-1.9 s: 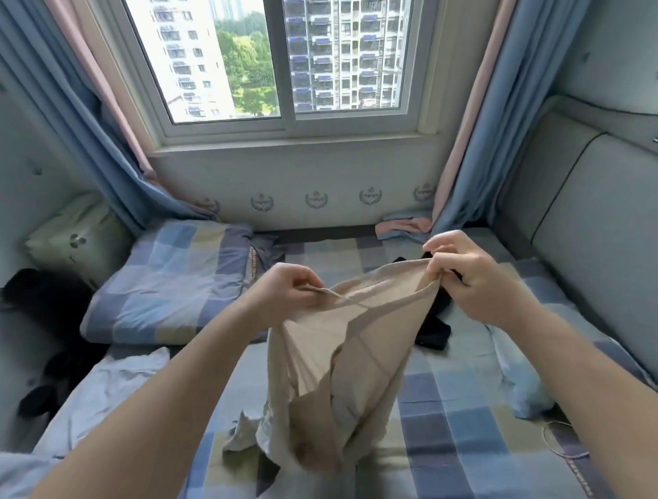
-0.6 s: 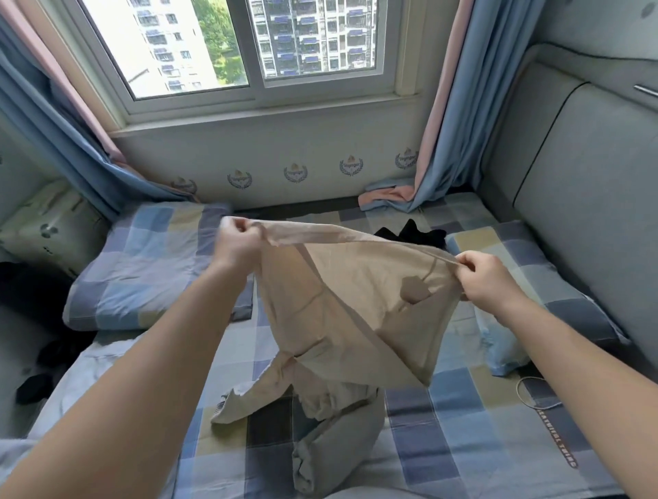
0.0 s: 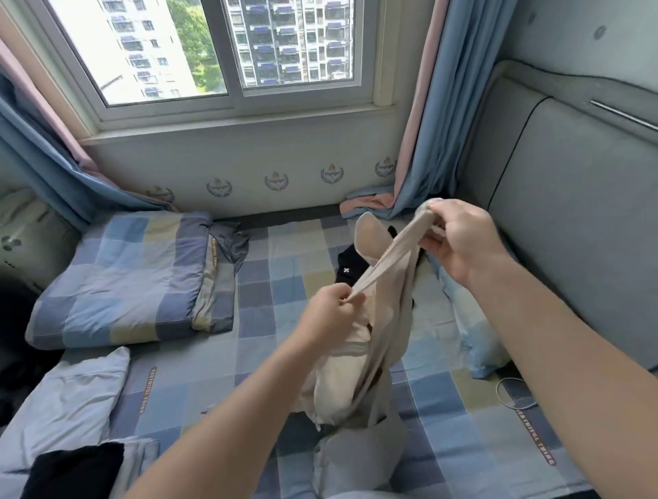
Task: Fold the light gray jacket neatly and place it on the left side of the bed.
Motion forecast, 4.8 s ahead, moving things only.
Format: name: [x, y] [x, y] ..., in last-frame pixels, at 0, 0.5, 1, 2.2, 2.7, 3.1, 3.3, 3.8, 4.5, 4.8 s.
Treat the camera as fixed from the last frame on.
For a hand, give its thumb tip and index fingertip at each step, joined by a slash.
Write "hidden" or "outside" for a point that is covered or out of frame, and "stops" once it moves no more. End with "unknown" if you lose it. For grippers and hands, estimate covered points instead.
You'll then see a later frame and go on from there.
light gray hooded jacket: [368, 345] [382, 343] [335, 360] [392, 339] [389, 330] [366, 322] [356, 318] [319, 341] [380, 282] [413, 301]
left hand: [361, 294]/[361, 312] [343, 342]/[330, 344] [347, 203]/[365, 214] [294, 216]/[296, 201] [341, 279]/[334, 300] [302, 211]/[316, 226] [296, 202]/[316, 206] [297, 175]/[303, 182] [380, 343]/[384, 366] [322, 300]/[316, 299]
right hand: [427, 207]/[422, 208] [484, 207]/[484, 206] [324, 307]/[338, 279] [405, 284]/[402, 290] [430, 184]/[417, 192] [436, 219]/[435, 223] [446, 211]/[443, 209] [334, 277]/[336, 289] [431, 208]/[404, 216] [488, 258]/[468, 258]

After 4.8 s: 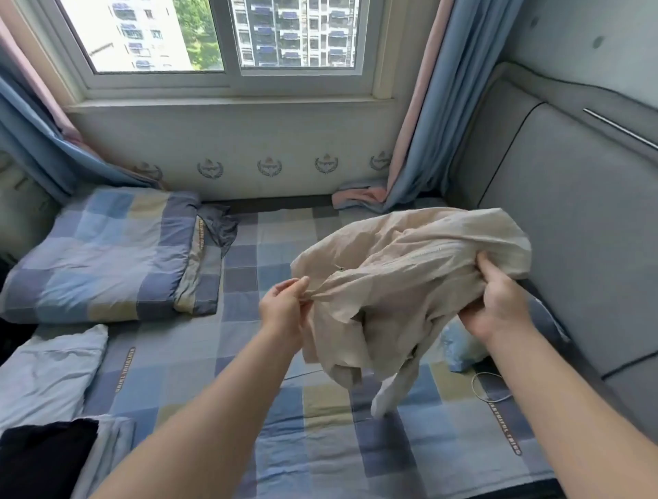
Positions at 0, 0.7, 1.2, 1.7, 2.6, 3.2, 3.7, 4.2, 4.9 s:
light gray hooded jacket: [401, 288] [290, 355] [280, 379] [279, 404] outside [268, 308] [280, 388] [280, 388] [279, 409]
left hand: [310, 283]/[304, 282] [259, 284]/[274, 233] [180, 359]/[180, 352] [154, 359]/[156, 370] unknown
right hand: [476, 250]/[457, 249] [285, 304]/[285, 321] [325, 354]/[316, 343] [321, 398]/[312, 392] unknown

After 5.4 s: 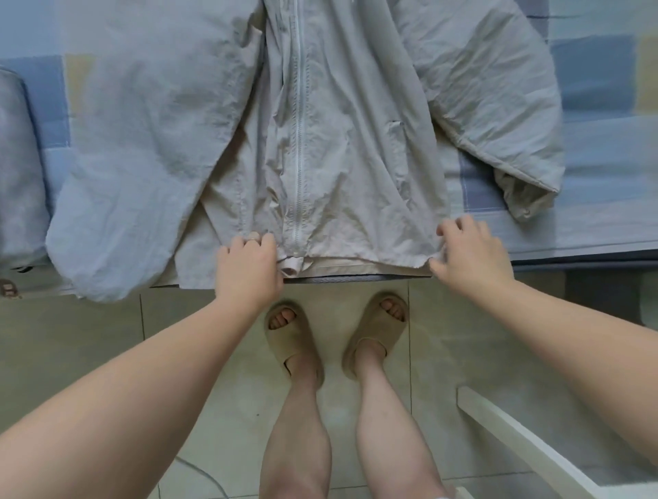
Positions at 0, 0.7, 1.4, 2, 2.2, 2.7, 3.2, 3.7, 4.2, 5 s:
light gray hooded jacket: [308, 129] [310, 136] [332, 127] [339, 105] [346, 100] [318, 84] [217, 18] [153, 15] [319, 61] [319, 61]
left hand: [272, 272]/[264, 257] [377, 268]/[372, 260] [192, 304]/[202, 286] [131, 194]/[105, 162] [119, 154]/[86, 131] outside outside outside outside [102, 139]/[106, 117]
right hand: [434, 258]/[442, 240] [451, 275]/[464, 240] [317, 280]/[307, 263] [205, 251]/[216, 246] [190, 183]/[192, 185] outside outside outside outside [193, 128]/[219, 114]

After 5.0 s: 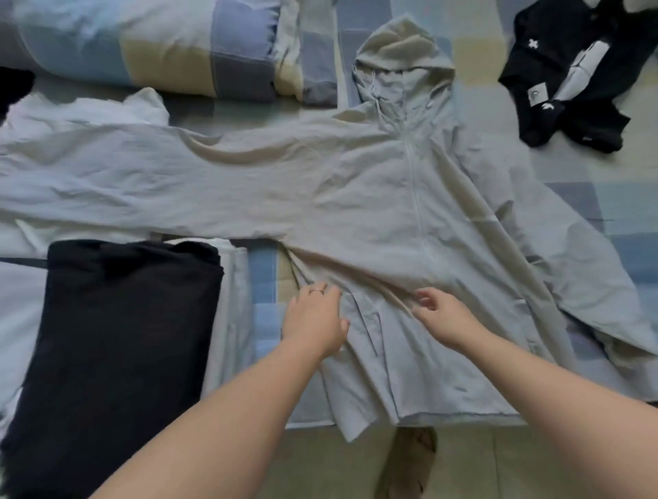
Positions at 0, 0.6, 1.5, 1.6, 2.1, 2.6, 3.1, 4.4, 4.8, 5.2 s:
light gray hooded jacket: [416, 242] [410, 254] [419, 267] [420, 271] [426, 280] [426, 280] [445, 264] [583, 201] [585, 196] [574, 200]
left hand: [346, 316]/[336, 294] [374, 418]/[366, 413] [276, 465]/[285, 446] [280, 460]/[289, 444] [377, 445]/[366, 430] [516, 407]/[513, 371] [551, 350]/[535, 341] outside outside outside
right hand: [410, 310]/[414, 293] [462, 403]/[460, 394] [469, 423]/[464, 413] [457, 421]/[459, 415] [478, 423]/[470, 408] [545, 364]/[555, 354] [612, 325]/[637, 298] outside outside outside

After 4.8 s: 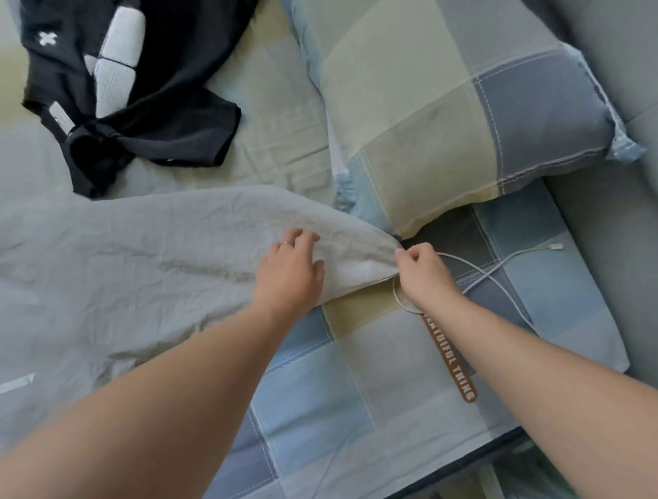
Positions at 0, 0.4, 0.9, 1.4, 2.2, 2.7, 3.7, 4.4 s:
light gray hooded jacket: [87, 293] [82, 298] [54, 307] [80, 297] [66, 366] stops
left hand: [318, 259]/[316, 236] [334, 287]/[338, 267] [311, 309]/[333, 291] [315, 280]/[327, 255] [310, 300]/[317, 275] [32, 442]/[28, 403] outside outside
right hand: [403, 249]/[404, 258] [380, 268]/[386, 275] [366, 276]/[361, 273] [437, 243]/[419, 213] [374, 277]/[375, 239] [46, 442]/[39, 389] outside outside

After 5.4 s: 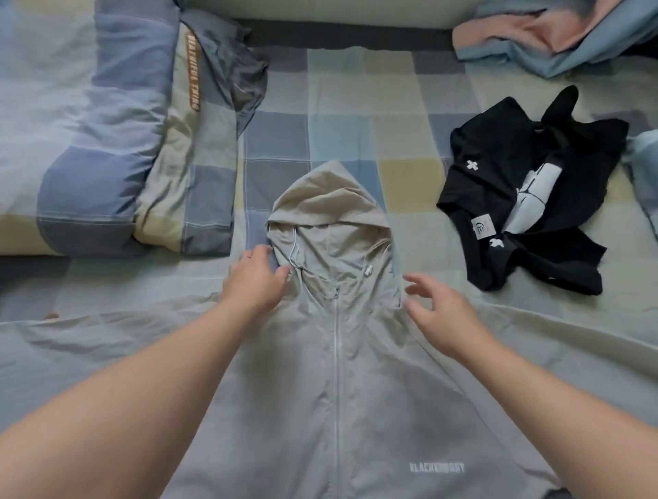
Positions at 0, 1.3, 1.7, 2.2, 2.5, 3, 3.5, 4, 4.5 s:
light gray hooded jacket: [339, 401] [342, 411] [343, 457] [337, 488] stops
left hand: [285, 267]/[268, 252] [283, 258]/[294, 251] [292, 375]/[287, 377] [319, 342]/[310, 306] [321, 413]/[313, 347] [348, 489]/[326, 396] outside/[291, 489] outside/[582, 493] outside
right hand: [403, 303]/[400, 279] [379, 273]/[373, 270] [374, 352]/[372, 353] [346, 357]/[362, 310] [351, 422]/[368, 360] [371, 491]/[382, 399] outside outside outside

